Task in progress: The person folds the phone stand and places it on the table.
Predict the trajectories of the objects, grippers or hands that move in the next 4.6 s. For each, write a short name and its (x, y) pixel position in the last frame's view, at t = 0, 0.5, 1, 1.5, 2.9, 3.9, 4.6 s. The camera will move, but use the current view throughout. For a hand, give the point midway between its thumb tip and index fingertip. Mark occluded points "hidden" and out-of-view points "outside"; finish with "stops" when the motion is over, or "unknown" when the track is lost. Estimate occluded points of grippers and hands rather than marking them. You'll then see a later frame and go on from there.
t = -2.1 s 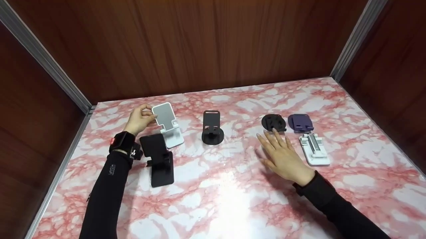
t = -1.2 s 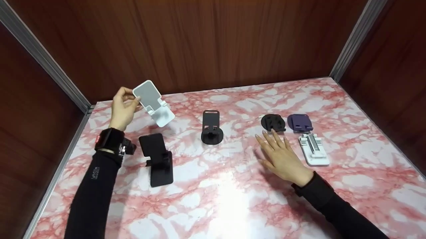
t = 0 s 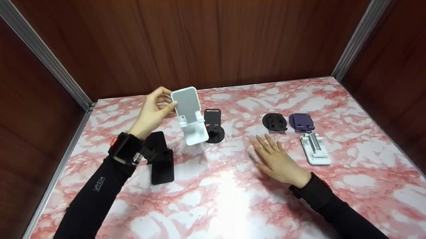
white folding phone stand: (190, 116) (212, 138) (230, 143) (238, 143) (239, 142) (239, 144) (244, 146)
left hand: (179, 99) (204, 118) (222, 124) (231, 122) (238, 123) (237, 125) (244, 133)
right hand: (257, 150) (254, 155) (251, 153) (252, 151) (249, 156) (250, 155) (258, 142)

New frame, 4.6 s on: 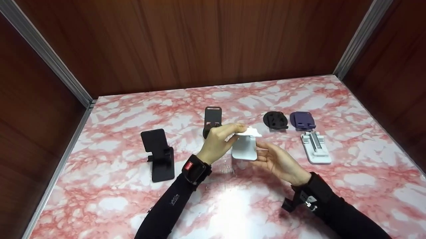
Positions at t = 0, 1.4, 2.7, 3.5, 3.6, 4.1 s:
left hand: (245, 131) (238, 135) (237, 145) stops
right hand: (259, 141) (260, 144) (256, 148) stops

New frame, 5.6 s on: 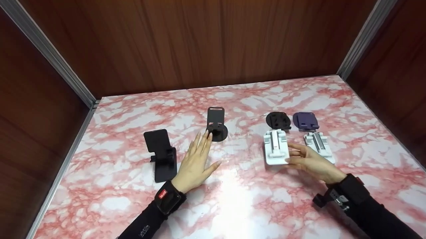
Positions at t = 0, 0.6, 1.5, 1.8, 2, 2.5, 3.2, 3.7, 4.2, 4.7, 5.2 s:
white folding phone stand: (276, 147) (284, 149) (286, 149) (286, 151) (289, 146) stops
right hand: (289, 150) (297, 151) (299, 150) (300, 150) (300, 148) (290, 138) (274, 136) (269, 139) (267, 139) unknown

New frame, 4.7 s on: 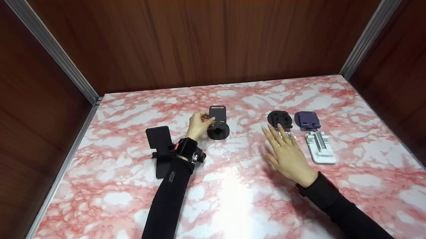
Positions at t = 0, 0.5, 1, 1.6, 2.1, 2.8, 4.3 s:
dark gray round-base phone stand: (218, 123) (224, 123) (233, 124) (242, 129) (243, 132) (244, 132) (248, 132)
left hand: (217, 115) (222, 117) (232, 120) (240, 124) (242, 128) (241, 126) (244, 127)

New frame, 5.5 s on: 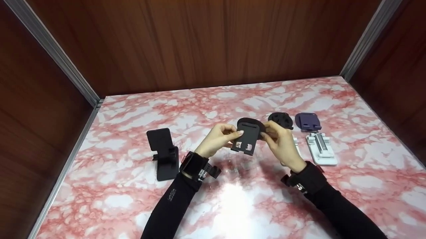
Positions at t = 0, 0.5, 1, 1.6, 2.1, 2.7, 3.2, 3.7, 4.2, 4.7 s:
left hand: (245, 133) (245, 125) (246, 130) (245, 131) (245, 133) (246, 135) (245, 135) (245, 135) (245, 135) (239, 124)
right hand: (262, 129) (261, 132) (260, 133) (256, 131) (256, 134) (256, 136) (255, 136) (254, 137) (256, 135) (259, 127)

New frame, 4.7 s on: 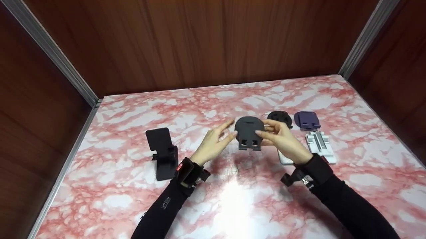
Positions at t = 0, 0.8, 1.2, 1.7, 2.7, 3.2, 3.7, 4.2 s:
dark gray round-base phone stand: (250, 133) (254, 115) (255, 117) (255, 119) (252, 120) stops
left hand: (239, 123) (230, 128) unknown
right hand: (258, 126) (262, 105) (262, 106) (264, 109) (262, 116) (257, 111) (264, 111) (266, 127)

